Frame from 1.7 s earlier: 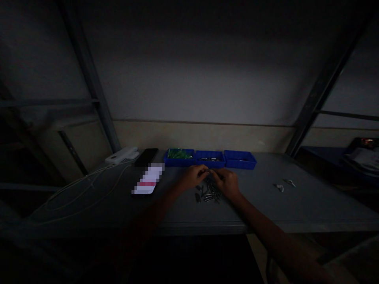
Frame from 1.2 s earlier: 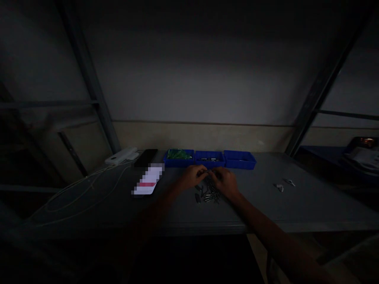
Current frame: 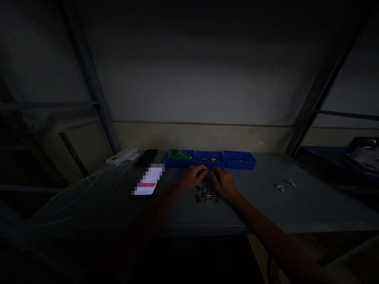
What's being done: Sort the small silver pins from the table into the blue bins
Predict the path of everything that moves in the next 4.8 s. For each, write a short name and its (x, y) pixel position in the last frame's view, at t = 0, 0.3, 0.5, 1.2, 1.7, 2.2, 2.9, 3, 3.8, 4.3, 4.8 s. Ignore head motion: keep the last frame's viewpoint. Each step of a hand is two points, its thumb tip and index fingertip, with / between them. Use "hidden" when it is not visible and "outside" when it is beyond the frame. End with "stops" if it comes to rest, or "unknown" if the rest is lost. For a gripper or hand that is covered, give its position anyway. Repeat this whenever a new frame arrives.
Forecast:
small silver pin: (210, 170) (210, 171) (211, 171) (212, 171) (209, 171) (211, 171) (209, 171) (209, 172) (224, 162) (223, 161) hidden
left hand: (207, 172)/(209, 173) (208, 173)/(209, 171) (209, 175)/(210, 174) (210, 175)/(211, 174) (208, 172)/(208, 174) (209, 174)/(210, 170) (207, 170)/(208, 172) (207, 170)/(209, 172) (202, 175)/(204, 176) (199, 178)/(204, 177) (199, 188)/(200, 184)
right hand: (211, 173)/(210, 173) (212, 172)/(211, 175) (213, 173)/(212, 177) (215, 173)/(213, 177) (211, 173)/(211, 175) (212, 172)/(211, 176) (210, 174)/(209, 174) (209, 174)/(209, 174) (223, 161)/(226, 162) (223, 160)/(226, 161) (210, 169)/(211, 171)

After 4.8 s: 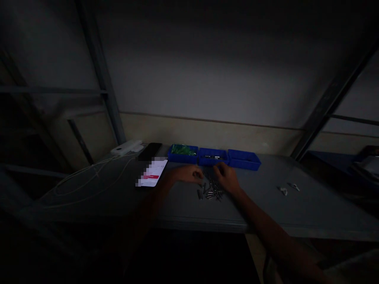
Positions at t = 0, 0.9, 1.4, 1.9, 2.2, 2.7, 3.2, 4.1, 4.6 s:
small silver pin: hidden (204, 177) (202, 169) (201, 163) (198, 157) (201, 162) (203, 163) (203, 165) (206, 166)
left hand: (201, 184)/(203, 180) (200, 177)/(202, 176) (199, 169)/(201, 168) (197, 163)/(199, 162) (195, 159)/(195, 157) (198, 163)/(199, 161) (200, 164)/(201, 162) stops
right hand: (214, 167)/(214, 168) (210, 174)/(210, 175) (197, 197)/(200, 189) (212, 165)/(207, 169) (209, 166)/(199, 173) (203, 183)/(194, 184) (197, 191)/(192, 190) (212, 168)/(201, 179) (227, 170)/(217, 174)

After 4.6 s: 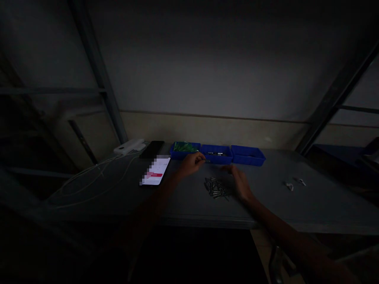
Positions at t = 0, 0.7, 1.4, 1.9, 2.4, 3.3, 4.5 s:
small silver pin: (207, 162) (213, 163) (214, 163) stops
left hand: (203, 161)/(204, 159) (209, 164)/(210, 162) (212, 164)/(212, 164) (212, 167)/(212, 165) (213, 168)/(213, 166) (213, 163)/(211, 169) (214, 167)/(212, 168)
right hand: (230, 166)/(219, 169) (225, 160)/(217, 162) (214, 165)/(212, 168) (216, 165)/(215, 169) stops

